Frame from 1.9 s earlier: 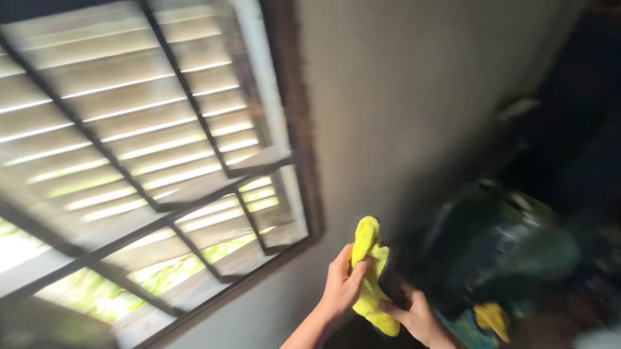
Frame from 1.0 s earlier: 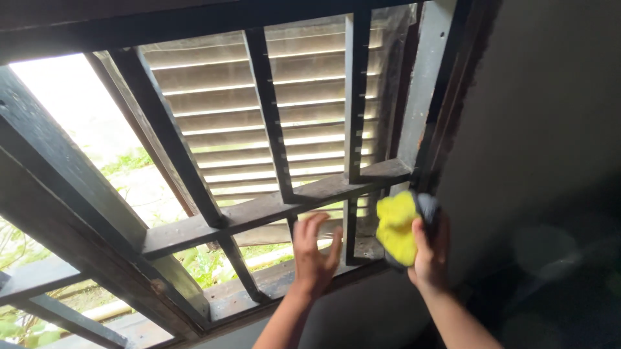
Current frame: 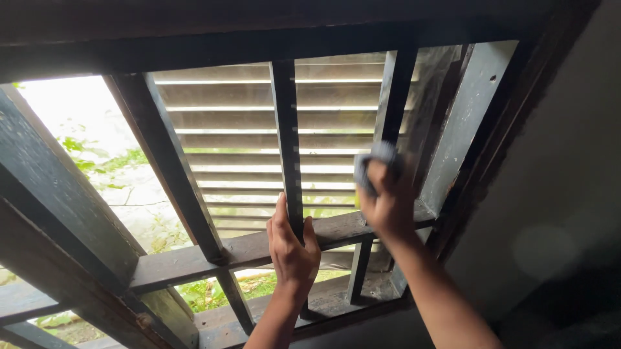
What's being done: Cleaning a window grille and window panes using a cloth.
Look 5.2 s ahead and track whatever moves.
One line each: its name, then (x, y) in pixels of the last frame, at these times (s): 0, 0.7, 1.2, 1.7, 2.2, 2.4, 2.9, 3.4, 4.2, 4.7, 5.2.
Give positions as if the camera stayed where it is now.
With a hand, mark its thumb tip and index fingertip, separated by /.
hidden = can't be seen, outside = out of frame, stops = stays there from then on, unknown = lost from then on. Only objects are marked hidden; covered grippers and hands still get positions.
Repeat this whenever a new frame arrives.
yellow and grey cloth: (376, 170) (453, 51) (349, 70) (424, 46) (154, 59) (161, 75) (274, 79) (265, 90) (218, 132) (195, 180) (204, 132)
left hand: (308, 219)/(281, 194) (306, 222)/(280, 197) (304, 225)/(277, 198) (220, 234)/(189, 224) (240, 222)/(221, 212) (246, 212)/(235, 219) (236, 211)/(223, 218) (238, 216)/(228, 222) (236, 217)/(226, 225) (244, 221)/(230, 225) (234, 216)/(223, 221)
right hand: (358, 181)/(371, 162) (414, 71)/(469, 44) (327, 101)/(313, 86) (398, 68)/(414, 47) (118, 99)/(76, 75) (105, 124)/(75, 84) (254, 108)/(210, 94) (237, 88)/(240, 64) (220, 106)/(221, 97) (180, 190)/(154, 173) (192, 128)/(198, 95)

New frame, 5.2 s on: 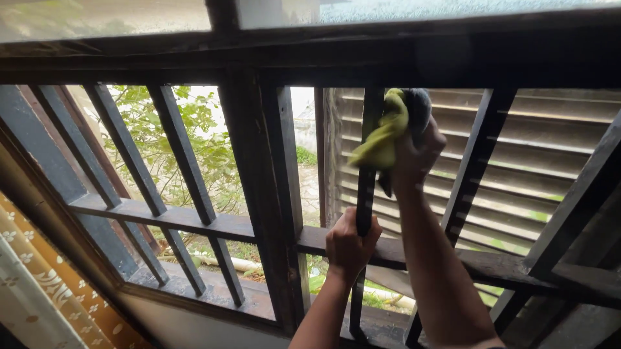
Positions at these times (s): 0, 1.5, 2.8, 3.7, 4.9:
yellow and grey cloth: (393, 134) (364, 128) (369, 147) (360, 211) (313, 220)
left hand: (374, 216)/(362, 217) (372, 216)/(361, 215) (373, 219)/(363, 216) (329, 231)/(322, 217) (280, 246)/(279, 243)
right hand: (388, 128)/(398, 103) (358, 120)/(377, 106) (370, 129)/(382, 119) (341, 207)/(353, 195) (301, 216)/(324, 198)

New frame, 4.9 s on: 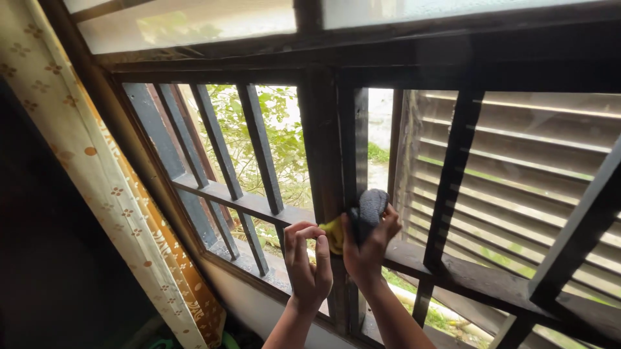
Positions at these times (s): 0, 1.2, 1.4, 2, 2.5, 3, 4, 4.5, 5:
yellow and grey cloth: (357, 219) (336, 205) (341, 145) (404, 100) (346, 158) (344, 256) (345, 328) (366, 254) (385, 261)
left hand: (321, 237)/(320, 234) (308, 236)/(309, 236) (323, 219)/(322, 203) (346, 205)/(343, 182) (338, 210)/(335, 188) (320, 216)/(319, 211) (309, 283)/(305, 283) (317, 290)/(314, 289) (323, 285)/(321, 282)
right hand: (346, 213)/(371, 200) (329, 185)/(342, 174) (350, 124)/(370, 123) (420, 82)/(405, 76) (364, 128)/(359, 137) (347, 243)/(353, 232) (346, 327)/(334, 302) (351, 280)/(375, 242) (358, 253)/(372, 237)

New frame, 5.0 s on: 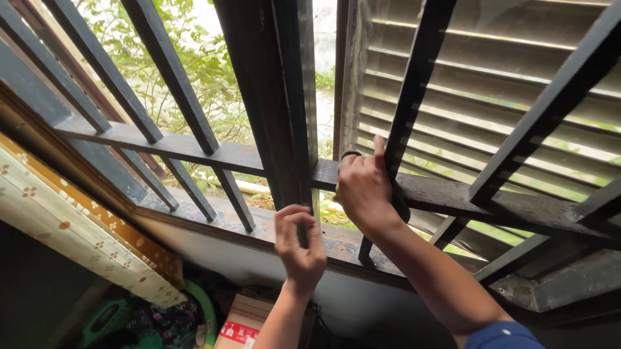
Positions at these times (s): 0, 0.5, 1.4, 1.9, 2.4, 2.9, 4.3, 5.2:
yellow and grey cloth: (374, 186) (398, 205) (425, 209) (421, 228) (425, 290) (421, 283) (376, 210) (399, 219)
left hand: (313, 222)/(311, 220) (365, 189)/(369, 175) (369, 200)/(364, 183) (370, 203)/(365, 185) (366, 206)/(361, 187) (392, 265)/(389, 255) (397, 220)/(394, 218) (436, 231)/(447, 218)
right hand: (343, 182)/(358, 163) (391, 222)/(397, 205) (395, 216)/(408, 176) (398, 202)/(406, 171) (412, 284)/(397, 259) (454, 243)/(415, 239) (387, 288)/(379, 281) (439, 287)/(433, 282)

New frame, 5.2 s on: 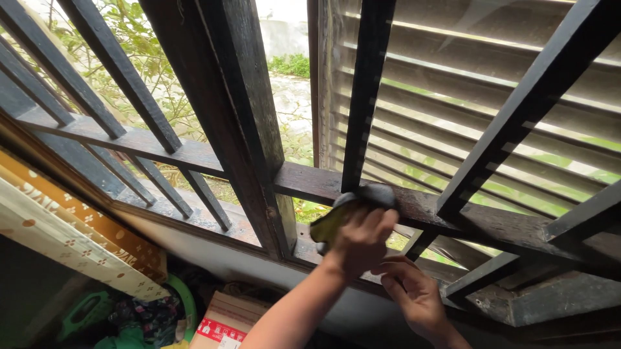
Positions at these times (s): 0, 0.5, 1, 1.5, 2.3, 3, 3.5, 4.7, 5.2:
yellow and grey cloth: (347, 213) (345, 214) (297, 207) (306, 193) (315, 229) (390, 267) (356, 198) (357, 221) (357, 219)
left hand: (382, 226)/(391, 213) (362, 215)/(360, 204) (307, 177)/(295, 165) (330, 191)/(312, 186) (326, 232)/(321, 216) (303, 199)/(301, 194) (305, 173)/(309, 162) stops
right hand: (384, 281)/(378, 276) (400, 290)/(393, 282) (405, 295)/(399, 288) (367, 262)/(362, 253) (361, 267)/(360, 248) (408, 272)/(424, 252) (329, 218)/(347, 174) (332, 213)/(345, 170) (330, 212)/(340, 171)

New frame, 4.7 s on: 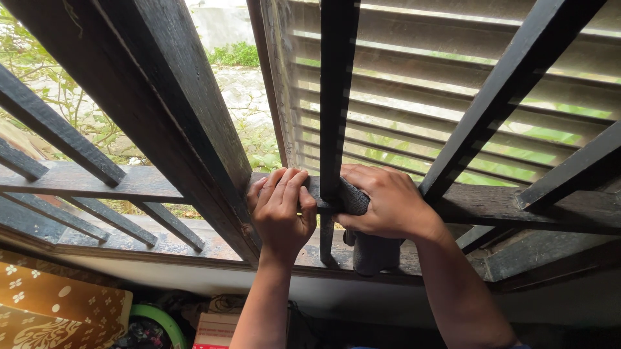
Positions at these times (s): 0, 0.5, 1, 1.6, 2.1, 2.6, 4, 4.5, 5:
yellow and grey cloth: (369, 223) (369, 222) (369, 223) (372, 214) (350, 220) (380, 209) (381, 228) (381, 223) (377, 215)
right hand: (340, 221)/(342, 170) (339, 221)/(338, 172) (340, 222)/(337, 173) (351, 220)/(351, 198) (344, 217)/(327, 195) (351, 223)/(362, 180) (371, 220)/(362, 212) (373, 216)/(358, 202) (363, 207)/(354, 196)

